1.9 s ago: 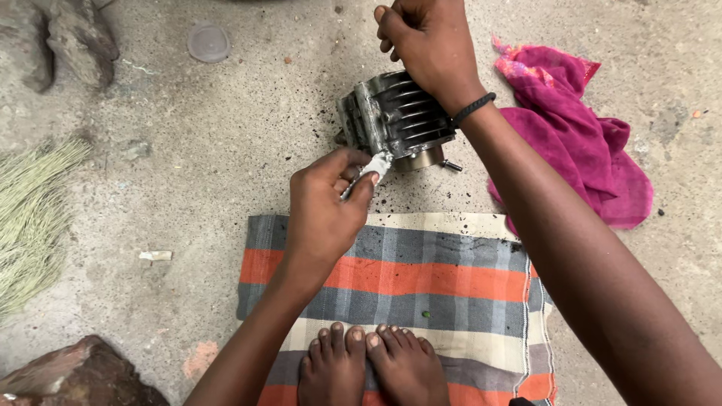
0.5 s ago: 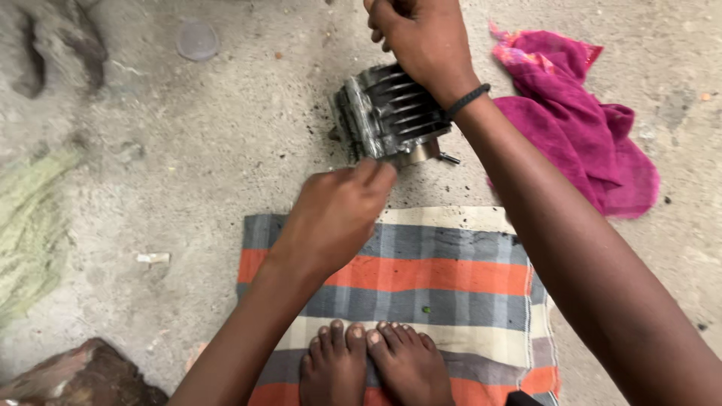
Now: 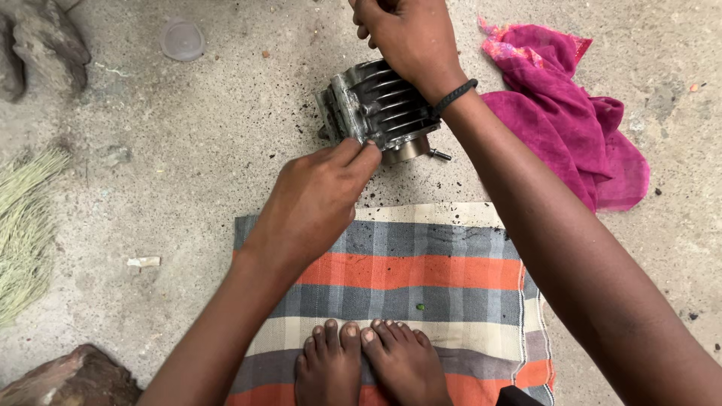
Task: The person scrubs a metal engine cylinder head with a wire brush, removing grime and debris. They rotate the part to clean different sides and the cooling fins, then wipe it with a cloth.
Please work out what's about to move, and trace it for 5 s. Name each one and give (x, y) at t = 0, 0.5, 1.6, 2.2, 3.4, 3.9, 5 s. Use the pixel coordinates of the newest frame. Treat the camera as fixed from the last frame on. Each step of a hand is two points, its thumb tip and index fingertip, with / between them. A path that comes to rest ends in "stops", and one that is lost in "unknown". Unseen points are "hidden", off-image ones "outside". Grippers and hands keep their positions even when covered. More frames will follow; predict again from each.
left hand: (341, 177)/(367, 156) (339, 168)/(357, 147) (362, 172)/(370, 164) (378, 168)/(382, 165) (382, 178)/(388, 160) (388, 143)/(395, 138) (387, 146)/(392, 143)
right hand: outside/(361, 16) (361, 0)/(362, 21) outside/(360, 19) outside/(360, 13) outside/(359, 14) (344, 14)/(359, 26) (390, 12)/(383, 40)

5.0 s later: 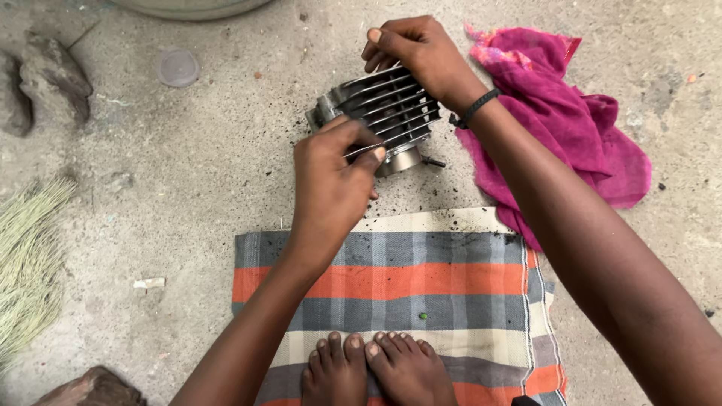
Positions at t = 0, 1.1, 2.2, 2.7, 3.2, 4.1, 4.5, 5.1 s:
finned metal engine cylinder: (378, 117) (379, 118) (376, 121) (376, 123) (376, 124) (386, 124) (394, 128) (400, 142)
left hand: (376, 158)/(380, 154) (371, 165)/(385, 160) (380, 161)/(388, 159) (369, 165)/(373, 163) (372, 188)/(385, 180) (330, 177)/(358, 178) (381, 209)/(396, 196) (439, 215)/(438, 200)
right hand: (371, 32)/(368, 57) (368, 37)/(365, 58) (371, 38)/(366, 61) (367, 39)/(363, 61) (368, 42)/(365, 61) (368, 44)/(364, 62) (356, 57)/(362, 73) (388, 59)/(397, 90)

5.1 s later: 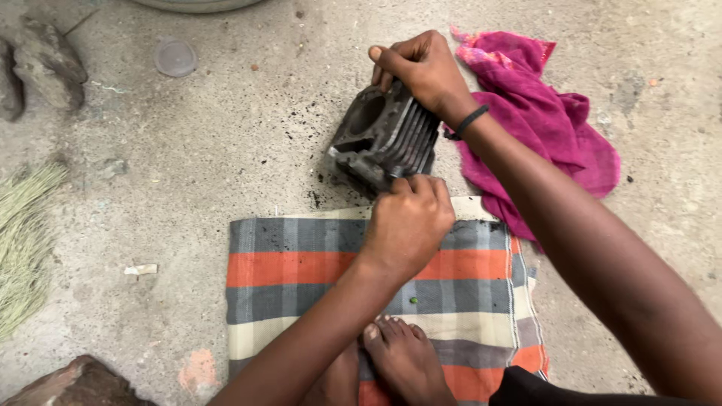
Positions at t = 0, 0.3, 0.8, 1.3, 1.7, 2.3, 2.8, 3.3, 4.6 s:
finned metal engine cylinder: (384, 135) (380, 136) (379, 137) (378, 125) (354, 121) (362, 125) stops
flat metal scraper blade: hidden hidden hidden (348, 180) (316, 177) (302, 152) hidden hidden (312, 150)
left hand: (421, 205)/(420, 190) (379, 211)/(383, 201) (405, 199)/(405, 191) (326, 201)/(332, 192) (312, 197)/(312, 190) (299, 160)/(297, 162) (327, 155)/(318, 151) (342, 164)/(331, 164) (310, 155)/(304, 165)
right hand: (372, 53)/(380, 84) (386, 50)/(388, 88) (385, 35)/(385, 79) (447, 69)/(430, 100) (334, 129)/(336, 73) (322, 97)/(322, 81) (323, 97)/(320, 75) stops

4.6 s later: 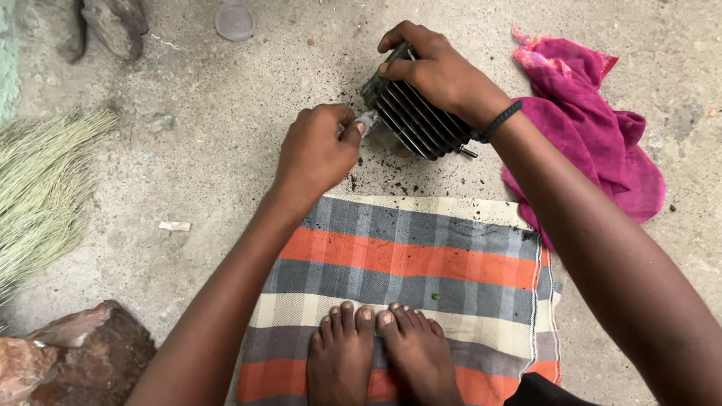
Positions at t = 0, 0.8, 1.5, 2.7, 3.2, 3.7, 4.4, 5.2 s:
flat metal scraper blade: (361, 125) hidden hidden (370, 122) hidden hidden (381, 136) (375, 141)
left hand: (359, 130)/(350, 139) (397, 150)/(381, 141) (391, 151)/(386, 147) (369, 126)/(367, 136) (386, 134)/(378, 140) (374, 135)/(369, 132) (375, 166)/(372, 144) (373, 162)/(365, 143)
right hand: (388, 70)/(384, 49) (385, 71)/(384, 47) (386, 73)/(384, 44) (383, 72)/(381, 48) (385, 70)/(383, 47) (384, 72)/(383, 50) (381, 72)/(381, 47) (412, 45)/(410, 37)

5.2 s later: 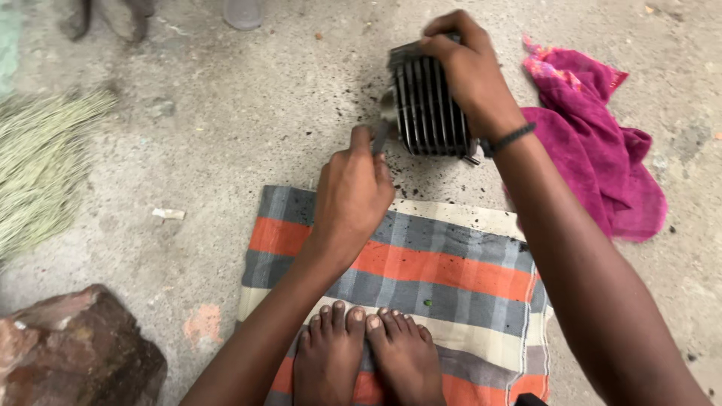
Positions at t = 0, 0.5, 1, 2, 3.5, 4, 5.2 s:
finned metal engine cylinder: (431, 104) (442, 98) (445, 98) (437, 99) (452, 100) (481, 93) (485, 87)
left hand: (377, 159)/(370, 140) (396, 149)/(401, 128) (395, 173)/(396, 145) (401, 153)/(395, 116) (400, 150)/(407, 129) (406, 170)/(418, 151) (417, 150)/(420, 115)
right hand: (424, 46)/(422, 39) (460, 44)/(456, 34) (463, 45)/(459, 38) (458, 44)/(459, 48) (474, 46)/(474, 49) (511, 40)/(506, 41) (519, 32)/(518, 35)

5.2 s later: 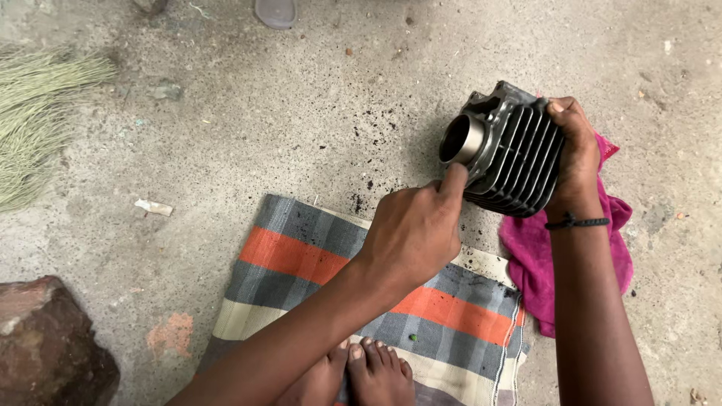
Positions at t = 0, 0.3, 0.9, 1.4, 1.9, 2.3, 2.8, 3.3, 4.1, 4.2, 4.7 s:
finned metal engine cylinder: (508, 150) (506, 150) (489, 150) (472, 154) (468, 154) (459, 156) (457, 156) (458, 156) (467, 157) stops
flat metal scraper blade: hidden hidden hidden (431, 179) (446, 159) (439, 165) (429, 172) (436, 167) (448, 159) (450, 163) hidden
left hand: (445, 205)/(452, 170) (454, 218)/(460, 203) (454, 185)/(453, 182) (426, 193)/(422, 173) (423, 176)/(432, 164) (418, 209)/(427, 194) (411, 186)/(424, 168) (415, 202)/(435, 186) (430, 176)/(434, 166) (431, 180)/(436, 167) (432, 206)/(441, 199)
right hand: (551, 109)/(548, 110) (551, 110)/(548, 111) (524, 112)/(523, 109) (495, 110)/(494, 111) (490, 108)/(488, 112) (477, 106)/(483, 112) (478, 108)/(478, 111) (484, 107)/(485, 110) (491, 109)/(492, 115) stops

